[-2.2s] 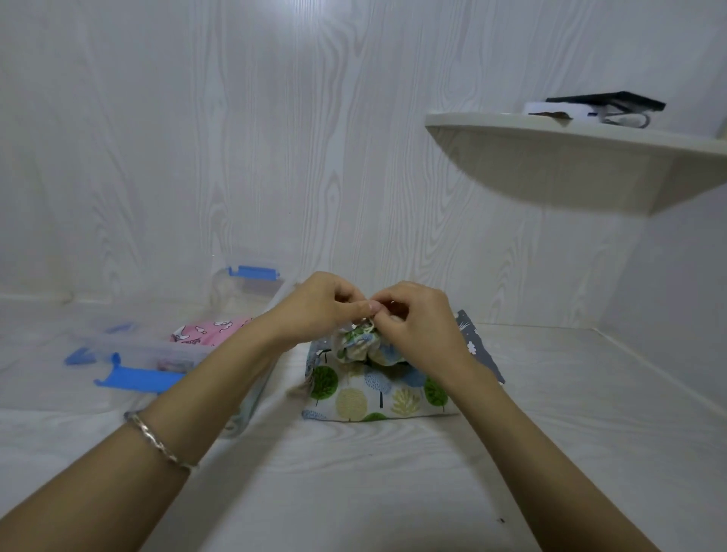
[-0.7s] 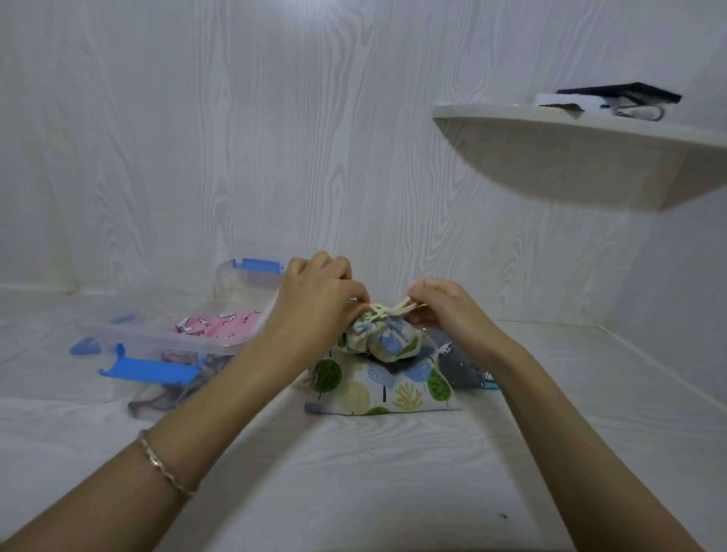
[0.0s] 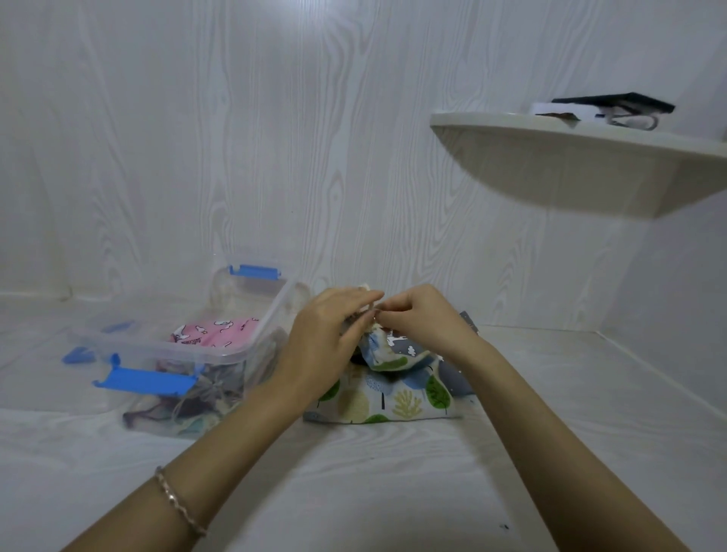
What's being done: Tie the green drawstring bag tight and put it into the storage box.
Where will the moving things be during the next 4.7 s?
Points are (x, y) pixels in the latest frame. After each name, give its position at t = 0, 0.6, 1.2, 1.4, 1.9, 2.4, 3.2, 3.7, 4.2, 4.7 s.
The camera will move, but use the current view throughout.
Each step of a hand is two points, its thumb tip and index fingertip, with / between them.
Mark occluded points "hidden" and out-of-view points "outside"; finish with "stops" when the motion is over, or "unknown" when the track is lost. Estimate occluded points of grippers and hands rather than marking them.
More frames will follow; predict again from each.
white drawstring bag with green tree print: (383, 379) (379, 380) (377, 381) (378, 382) (373, 382) (392, 330) (279, 143) (238, 218) (176, 295) (239, 318)
left hand: (371, 314)/(381, 288) (373, 319)/(366, 303) (368, 310)/(367, 329) (374, 308)/(375, 323) (360, 309)/(364, 317) (365, 316)/(385, 377) (266, 125)/(324, 177) (235, 193)/(292, 232) (166, 221)/(186, 220) unknown
right hand: (376, 316)/(367, 319) (372, 317)/(366, 319) (370, 311)/(386, 302) (369, 309)/(373, 312) (375, 369)/(376, 318) (404, 230)/(393, 232) (317, 56)/(304, 62) (262, 173)/(248, 171) (191, 321)/(190, 315) (265, 287)/(275, 293)

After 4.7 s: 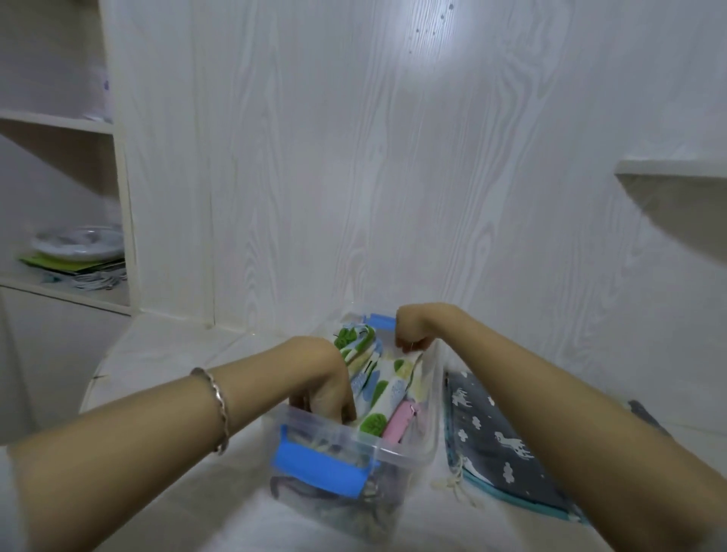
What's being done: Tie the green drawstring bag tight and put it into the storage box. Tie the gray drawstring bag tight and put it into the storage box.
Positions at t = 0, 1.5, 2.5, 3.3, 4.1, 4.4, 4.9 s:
white drawstring bag with green tree print: (375, 376) (376, 374) (450, 441) stops
gray unicorn-print drawstring bag: (511, 446) (511, 446) (511, 446) (614, 409) (619, 433) (582, 400) (534, 496)
right hand: (400, 342)/(407, 349) (393, 383)/(400, 359) (532, 467)/(521, 464) (599, 353)/(582, 348) outside outside (680, 389)/(701, 415)

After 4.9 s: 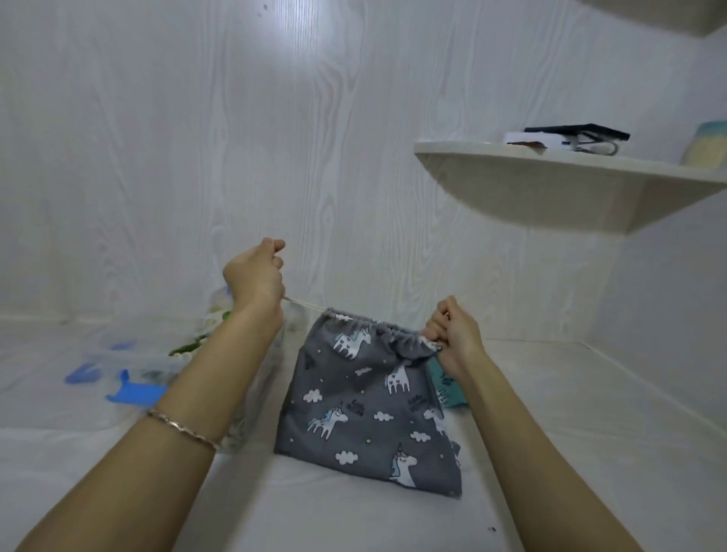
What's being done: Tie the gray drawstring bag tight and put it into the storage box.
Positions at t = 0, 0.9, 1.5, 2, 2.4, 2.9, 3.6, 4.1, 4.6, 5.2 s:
gray unicorn-print drawstring bag: (369, 404) (368, 421) (369, 418) (369, 425) (368, 427) (367, 425) (369, 441) (369, 435) (380, 421) (375, 431)
left hand: (270, 247)/(286, 247) (366, 231)/(380, 234) (367, 294)/(377, 294) (385, 289)/(384, 322) (384, 301)/(364, 328) (373, 295)/(354, 328) (382, 291)/(383, 306) (384, 332)/(386, 326) (309, 302)/(306, 314) (384, 321)/(380, 333)
right hand: (444, 303)/(446, 315) (354, 322)/(328, 326) (387, 279)/(371, 291) (392, 285)/(379, 298) (395, 329)/(365, 315) (432, 270)/(406, 285) (371, 351)/(381, 359) (378, 308)/(379, 343) (403, 293)/(390, 312) (386, 333)/(392, 319)

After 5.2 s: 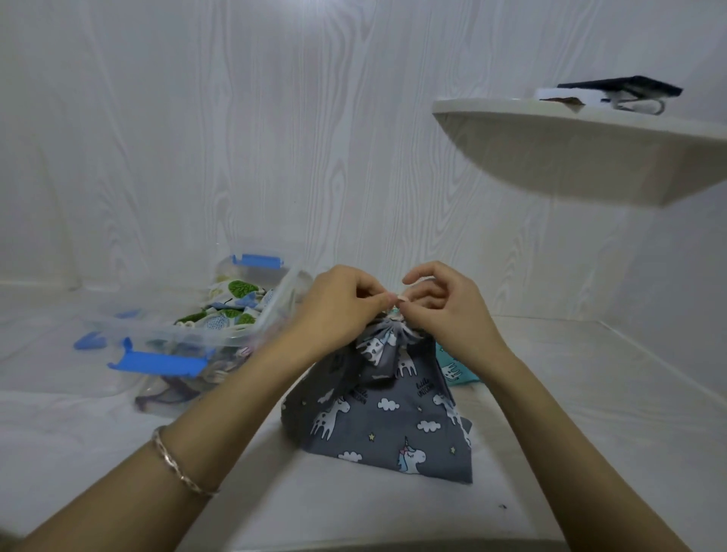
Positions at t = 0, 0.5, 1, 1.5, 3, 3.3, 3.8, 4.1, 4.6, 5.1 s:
gray unicorn-print drawstring bag: (384, 404) (383, 405) (384, 402) (382, 404) (377, 418) (378, 420) (377, 417) (378, 414) (381, 399) (397, 241)
left hand: (397, 293)/(393, 306) (397, 293)/(395, 309) (391, 285)/(383, 309) (383, 297)/(385, 309) (383, 331)/(374, 316) (385, 339)/(378, 320) (383, 320)/(379, 337) (381, 319)/(392, 332) (362, 289)/(357, 310) (364, 237)/(415, 302)
right hand: (399, 305)/(406, 291) (397, 311)/(388, 314) (393, 297)/(406, 293) (404, 304)/(402, 307) (384, 336)/(387, 337) (385, 339)/(386, 338) (386, 325)/(398, 314) (381, 318)/(382, 323) (387, 323)/(387, 317) (411, 111)/(402, 128)

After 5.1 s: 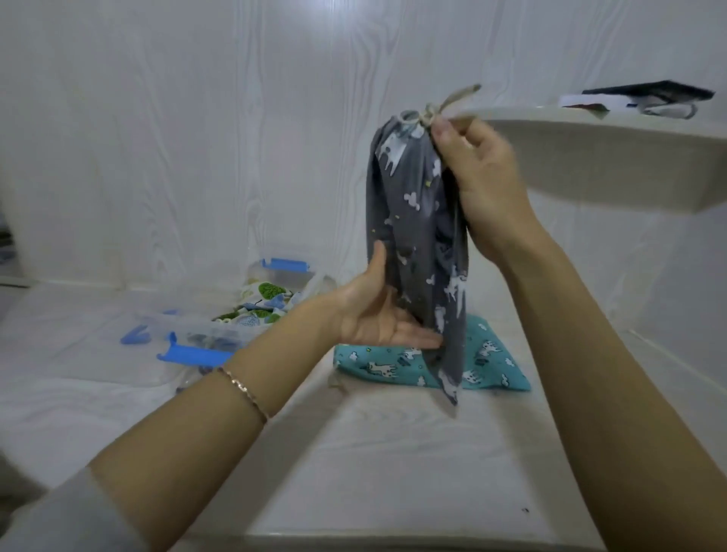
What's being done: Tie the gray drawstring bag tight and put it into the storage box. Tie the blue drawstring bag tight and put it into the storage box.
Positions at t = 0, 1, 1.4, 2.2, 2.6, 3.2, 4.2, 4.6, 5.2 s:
gray unicorn-print drawstring bag: (418, 245) (217, 233) (212, 282) (240, 292) (240, 297) (252, 298) stops
teal-blue unicorn-print drawstring bag: (437, 360) (437, 360) (437, 360) (437, 360) (437, 360) (437, 360) (459, 355) (437, 334) (414, 328)
left hand: (386, 241)/(435, 304) (246, 235)/(249, 228) (224, 299)/(230, 308) (247, 343)/(248, 344) (255, 342)/(259, 351) (271, 329)/(256, 334) (380, 332)/(381, 329) (361, 310)/(380, 337) (309, 214)/(317, 222)
right hand: (433, 123)/(424, 139) (252, 237)/(251, 239) (278, 252)/(280, 264) (287, 276)/(290, 266) (284, 317)/(240, 290) (275, 330)/(254, 310) (385, 343)/(378, 336) (464, 256)/(429, 275) (528, 235)/(508, 231)

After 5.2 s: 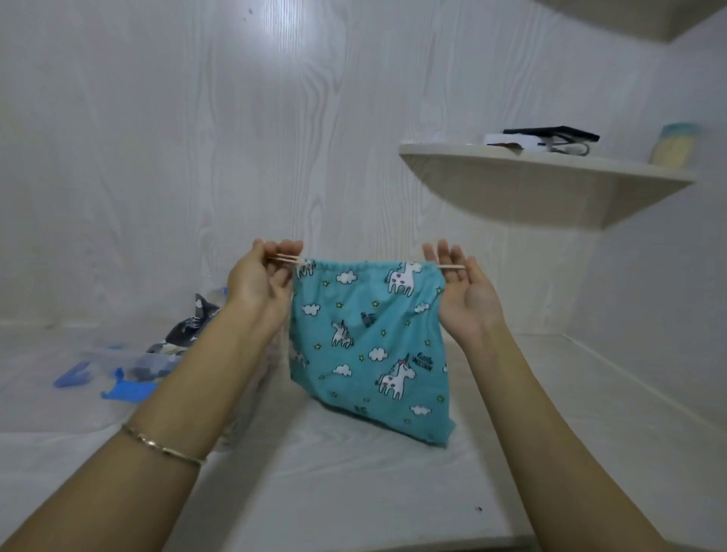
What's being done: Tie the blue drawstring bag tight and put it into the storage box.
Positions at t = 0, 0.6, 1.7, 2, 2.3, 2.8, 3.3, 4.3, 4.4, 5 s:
teal-blue unicorn-print drawstring bag: (373, 347) (373, 420) (376, 433) (379, 427) (380, 431) (376, 423) (372, 425) (373, 412) stops
left hand: (266, 243)/(274, 251) (352, 261)/(352, 273) (353, 295)/(354, 322) (372, 320)/(355, 356) (370, 312)/(353, 336) (358, 284)/(336, 313) (337, 288)/(323, 300) (304, 274)/(320, 293) (291, 268)/(306, 277) (396, 335)/(390, 339)
right hand: (467, 257)/(449, 254) (363, 352)/(379, 355) (359, 345)/(361, 340) (369, 344)/(354, 357) (361, 346)/(355, 340) (426, 296)/(408, 308) (382, 354)/(391, 375) (404, 311)/(393, 321) (408, 311)/(398, 321) (384, 309)/(380, 324)

